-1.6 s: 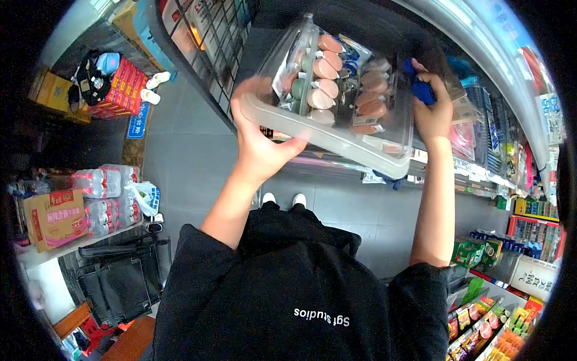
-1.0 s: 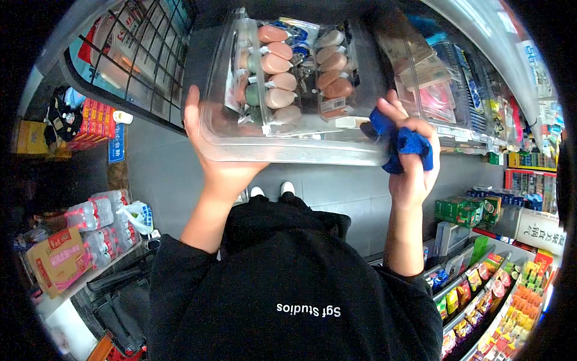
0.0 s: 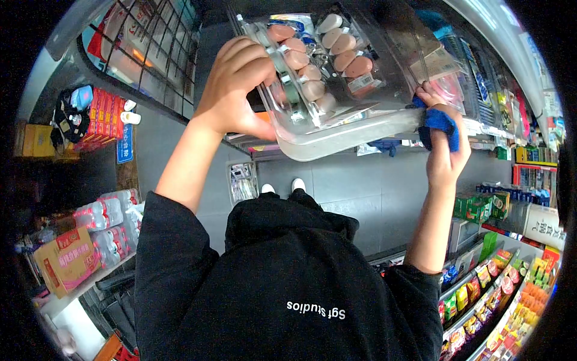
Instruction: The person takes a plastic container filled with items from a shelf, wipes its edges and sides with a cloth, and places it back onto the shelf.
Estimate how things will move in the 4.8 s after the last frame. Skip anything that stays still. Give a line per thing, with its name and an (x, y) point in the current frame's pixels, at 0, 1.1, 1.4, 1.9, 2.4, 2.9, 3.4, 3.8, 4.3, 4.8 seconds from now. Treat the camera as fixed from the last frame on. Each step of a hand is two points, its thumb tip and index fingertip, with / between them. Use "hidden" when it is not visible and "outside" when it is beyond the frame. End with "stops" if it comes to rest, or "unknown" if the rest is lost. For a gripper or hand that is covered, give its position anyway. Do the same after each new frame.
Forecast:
blue cloth: (436, 125) (329, 215) (376, 212) (369, 196) (338, 200) (447, 168) (421, 96) (425, 93) (335, 166) (294, 158)
left hand: (286, 115)/(261, 83) (304, 126)/(301, 79) (291, 122)/(286, 80) (336, 187)/(343, 175) (353, 195)/(351, 189) (289, 154)/(279, 105) (308, 127)/(281, 96) (308, 129)/(283, 102) (308, 131)/(286, 105) (303, 103)/(297, 93)
right hand: (434, 124)/(431, 106) (406, 178)/(372, 160) (439, 192)/(418, 179) (425, 183)/(399, 157) (333, 222)/(338, 183) (475, 180)/(480, 153) (423, 104)/(427, 83) (429, 106)/(434, 90) (354, 176)/(351, 142) (311, 171)/(310, 137)

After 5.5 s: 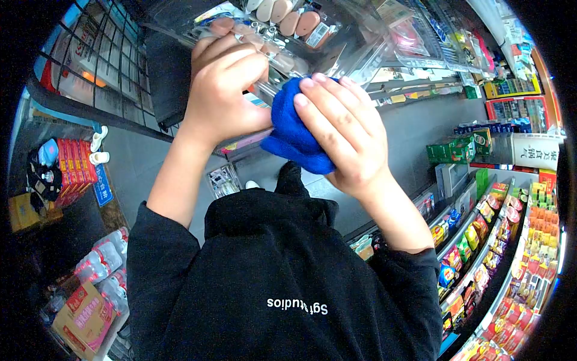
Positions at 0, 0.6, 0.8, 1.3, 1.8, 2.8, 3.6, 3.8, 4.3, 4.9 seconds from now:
clear plastic container of stationery: (284, 40) (286, 40) (293, 41) (297, 45) (296, 44) (294, 49) (294, 49) (291, 47) (293, 49) (284, 42)
blue cloth: (296, 128) (301, 128) (334, 120) (403, 58) (422, 72) (359, 83) (326, 102) (334, 98) (395, 64) (339, 66)
left hand: (275, 101)/(250, 83) (286, 98)/(263, 85) (287, 108)/(261, 87) (281, 107)/(251, 87) (279, 111)/(252, 88) (276, 107)/(250, 88) (279, 103)/(249, 86) (287, 109)/(258, 86) (295, 117)/(266, 88) (299, 117)/(270, 86)
right hand: (321, 134)/(306, 100) (315, 129)/(320, 100) (330, 114)/(338, 85) (418, 49)/(411, 36) (439, 33)/(424, 30) (359, 108)/(358, 95) (324, 147)/(323, 126) (335, 138)/(333, 118) (400, 38)/(399, 32) (334, 112)/(338, 104)

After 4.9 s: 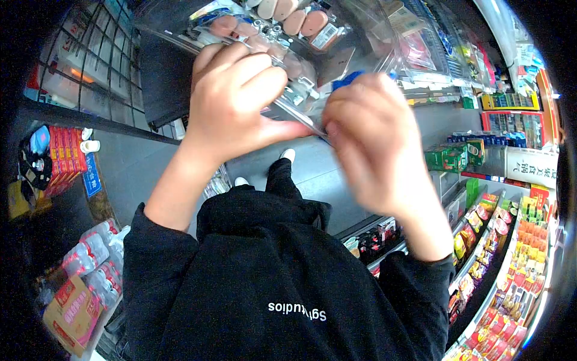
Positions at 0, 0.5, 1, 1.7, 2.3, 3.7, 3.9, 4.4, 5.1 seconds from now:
clear plastic container of stationery: (288, 47) (271, 42) (253, 50) (251, 60) (261, 63) (301, 60) (305, 50) (304, 42) (301, 43)
blue cloth: (347, 81) (377, 87) (385, 76) (374, 84) (371, 92) (397, 113) (392, 110) (383, 135) (369, 17)
left hand: (297, 129)/(269, 95) (313, 118)/(309, 84) (164, 117)/(139, 87) (254, 156)/(236, 156) (295, 156)/(285, 160) (328, 155)/(324, 124) (335, 142)/(328, 113) (333, 135)/(322, 110) (245, 104)/(188, 77)
right hand: (337, 131)/(341, 123) (366, 129)/(364, 102) (405, 67)/(395, 45) (395, 56)/(390, 41) (382, 66)/(377, 43) (392, 83)/(396, 67) (396, 83)/(395, 72) (393, 90)/(394, 89) unknown

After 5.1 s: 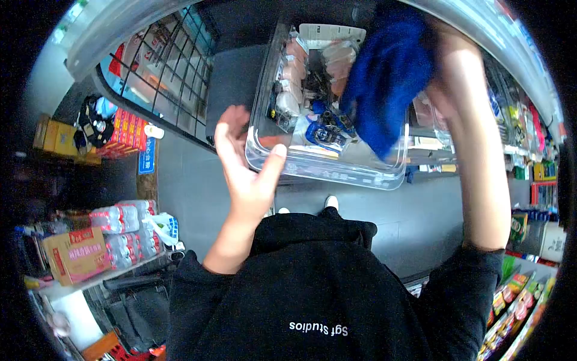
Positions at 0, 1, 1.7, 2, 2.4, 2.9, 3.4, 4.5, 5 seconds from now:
clear plastic container of stationery: (329, 99) (341, 119) (337, 115) (337, 111) (335, 109) (336, 111) (333, 113) (331, 109) (322, 111)
blue cloth: (388, 77) (294, 107) (270, 64) (298, 53) (297, 48) (320, 35) (304, 47) (292, 90) (282, 16)
left hand: (275, 144)/(237, 112) (269, 146)/(255, 105) (267, 156)/(249, 116) (277, 159)/(260, 118) (273, 154)/(255, 123) (277, 152)/(257, 122) (286, 155)/(263, 122) (293, 152)/(266, 119) (310, 157)/(261, 120)
right hand: outside (294, 90)/(275, 82) (290, 77)/(282, 74) (285, 11)/(286, 7) (291, 4)/(295, 2) outside (293, 1)/outside (285, 65)/(272, 66) outside

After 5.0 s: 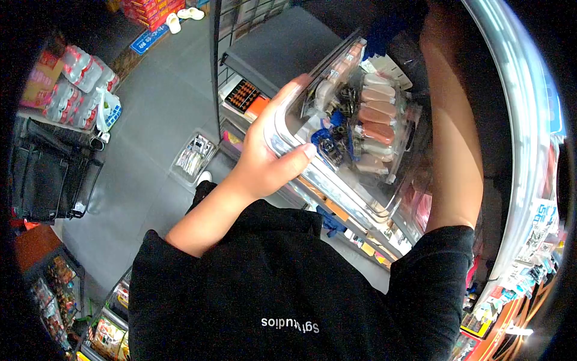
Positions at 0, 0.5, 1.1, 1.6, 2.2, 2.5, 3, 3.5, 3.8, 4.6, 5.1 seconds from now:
clear plastic container of stationery: (356, 122) (356, 119) (376, 112) (369, 117) (368, 120) (367, 121) (374, 126) (380, 135) (379, 135) stops
blue cloth: (383, 34) (345, 27) (301, 123) (399, 60) (394, 58) (438, 93) (405, 308) (387, 252) (368, 219) (357, 200) (322, 171)
left hand: (310, 148)/(298, 80) (319, 151)/(308, 80) (323, 174)/(338, 140) (324, 149)/(306, 70) (305, 177)/(281, 95) (308, 176)/(280, 97) (321, 161)/(296, 91) (318, 170)/(301, 105) (317, 170)/(300, 106) (306, 151)/(299, 103) (294, 137)/(301, 101)
right hand: outside (346, 37)/(338, 18) (325, 169)/(298, 175) (418, 30)/(422, 21) (416, 46)/(435, 27) (496, 105)/(485, 67) (438, 302)/(439, 287) (387, 258)/(409, 266) (345, 222)/(362, 224) (335, 221)/(351, 218) (288, 203)/(301, 197)

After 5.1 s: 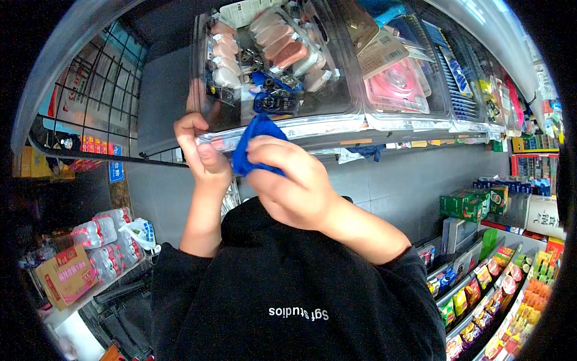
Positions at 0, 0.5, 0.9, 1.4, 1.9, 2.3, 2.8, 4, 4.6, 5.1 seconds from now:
clear plastic container of stationery: (276, 72) (277, 73) (277, 72) (278, 72) (280, 72) (281, 74) (283, 74) (293, 70) (287, 63) (287, 63)
blue cloth: (254, 144) (344, 151) (308, 159) (338, 154) (380, 172) (302, 154) (279, 151) (225, 163) (242, 222) (256, 244)
left hand: (205, 151)/(203, 116) (265, 156)/(263, 120) (269, 146)/(269, 121) (264, 145)/(269, 120) (264, 155)/(260, 116) (227, 135)/(212, 129) (222, 134)/(214, 131) (221, 123)/(211, 101) (174, 162)/(170, 149) (262, 262)/(253, 247)
right hand: (258, 188)/(254, 178) (374, 148)/(373, 134) (346, 155)/(357, 148) (378, 150)/(380, 136) (398, 185)/(414, 176) (307, 173)/(307, 174) (274, 172)/(270, 166) (230, 193)/(225, 186) (242, 217)/(237, 199) (251, 245)/(252, 230)

